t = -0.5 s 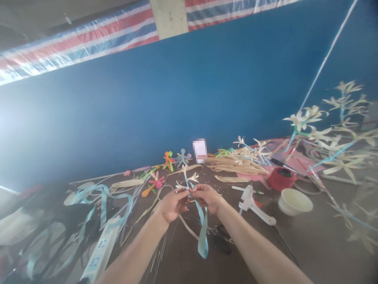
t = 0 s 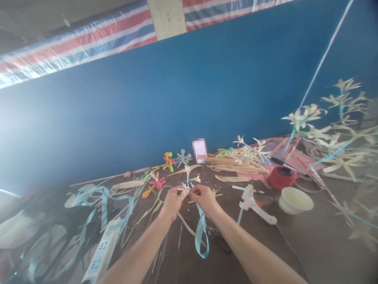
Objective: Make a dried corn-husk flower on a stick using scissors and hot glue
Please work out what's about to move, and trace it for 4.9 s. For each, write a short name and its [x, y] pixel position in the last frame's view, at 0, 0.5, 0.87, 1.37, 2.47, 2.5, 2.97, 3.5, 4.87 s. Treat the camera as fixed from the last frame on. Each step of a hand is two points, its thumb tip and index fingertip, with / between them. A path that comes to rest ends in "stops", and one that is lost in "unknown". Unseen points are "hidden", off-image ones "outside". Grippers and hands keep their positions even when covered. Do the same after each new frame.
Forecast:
corn-husk flower sprig on a wire stem: [188, 181] [189, 179] stops
light blue ribbon: [201, 229] [199, 225] [203, 219] [208, 225] stops
left hand: [190, 190]/[190, 189] [189, 185]/[188, 185] [191, 180]/[192, 178] [193, 179]/[192, 178] unknown

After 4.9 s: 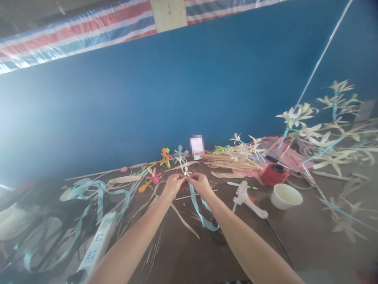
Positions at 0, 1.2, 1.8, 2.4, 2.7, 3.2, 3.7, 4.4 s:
corn-husk flower sprig on a wire stem: [185, 171] [185, 173] [180, 174] [185, 171] [190, 169] stops
left hand: [188, 178]/[187, 179] [187, 180]/[188, 180] [186, 179]/[186, 181] [188, 175]/[188, 178] [192, 175]/[192, 176] [195, 173]/[195, 176] [196, 173]/[197, 176] [193, 174]/[193, 178]
right hand: [189, 178]/[189, 180] [190, 182]/[188, 183] [189, 184]/[189, 183] [194, 163]/[192, 164] [188, 163]/[189, 161] [192, 162]/[193, 162] [193, 161]/[192, 164] [190, 163]/[190, 165]

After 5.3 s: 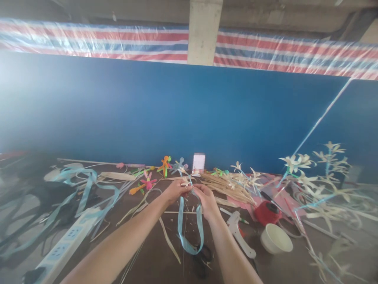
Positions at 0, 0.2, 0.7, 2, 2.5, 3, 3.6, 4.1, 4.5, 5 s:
left hand: [193, 187]/[191, 189] [192, 188]/[189, 190] [192, 192]/[191, 192] [189, 196]/[189, 196] [187, 191]/[188, 192] [187, 185]/[188, 184] [186, 186]/[187, 185] [187, 185]/[187, 184] stops
right hand: [194, 187]/[192, 187] [191, 191]/[190, 189] [194, 195]/[193, 196] [190, 196]/[190, 198] [187, 192]/[188, 195] [186, 184]/[187, 186] [185, 186]/[187, 188] [186, 185]/[188, 188] [187, 183]/[189, 187] [187, 188]/[187, 185]

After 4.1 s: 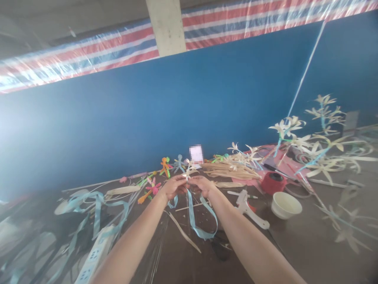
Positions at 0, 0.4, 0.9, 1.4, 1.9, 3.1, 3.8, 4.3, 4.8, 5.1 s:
corn-husk flower sprig on a wire stem: [187, 172] [188, 173] [186, 170] [188, 170] [190, 172] [189, 174] [168, 165] [151, 165] [166, 164] [177, 163]
light blue ribbon: [197, 229] [197, 229] [196, 228] [196, 228] [197, 228] [197, 228] [196, 211] [212, 161] [202, 162] [198, 185]
left hand: [188, 181]/[189, 179] [189, 179]/[190, 178] [188, 178]/[189, 176] [190, 177]/[192, 176] [191, 180]/[191, 180] [192, 181]/[191, 182] [171, 171]/[170, 172] [155, 171]/[154, 171] [170, 171]/[168, 172] [181, 170]/[179, 171]
right hand: [187, 181]/[190, 183] [188, 179]/[191, 182] [189, 183]/[189, 181] [191, 180]/[190, 181] [191, 183]/[192, 184] [195, 183]/[196, 186] [202, 216]/[197, 203] [235, 163]/[230, 155] [204, 143]/[201, 140] [203, 164]/[200, 163]

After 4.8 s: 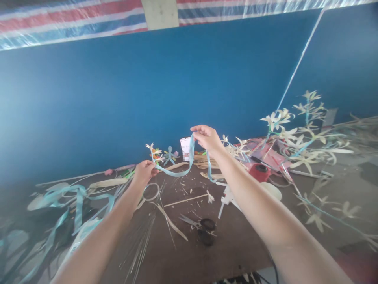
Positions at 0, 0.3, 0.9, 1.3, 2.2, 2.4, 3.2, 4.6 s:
corn-husk flower sprig on a wire stem: [154, 156] [165, 155] [177, 163] [177, 167] [176, 176] stops
light blue ribbon: [191, 154] [187, 178] [199, 164] stops
left hand: [157, 164]/[155, 165] [169, 162]/[167, 164] [181, 170]/[180, 172] [182, 174]/[181, 175] [182, 182]/[180, 184] [182, 182]/[180, 185] [183, 182]/[181, 184] [183, 184]/[183, 182]
right hand: [194, 134]/[191, 131] [192, 157]/[190, 155] [183, 173]/[181, 171] [184, 175]/[183, 178] [185, 182]/[183, 183] [185, 182]/[183, 183] [187, 183]/[186, 184] [184, 185]/[183, 184]

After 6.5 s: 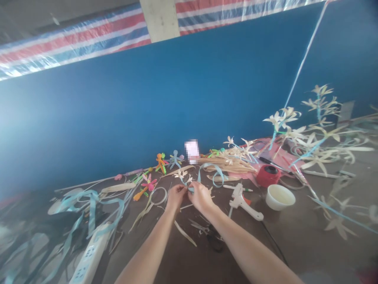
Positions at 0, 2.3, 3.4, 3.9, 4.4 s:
corn-husk flower sprig on a wire stem: [184, 181] hidden [183, 168] stops
light blue ribbon: [204, 166] [179, 196] [189, 193] [192, 193] [192, 192]
right hand: [191, 192]/[189, 189] [202, 182]/[199, 172] [193, 176]/[191, 176] [197, 175]/[194, 175] [198, 173]/[196, 173]

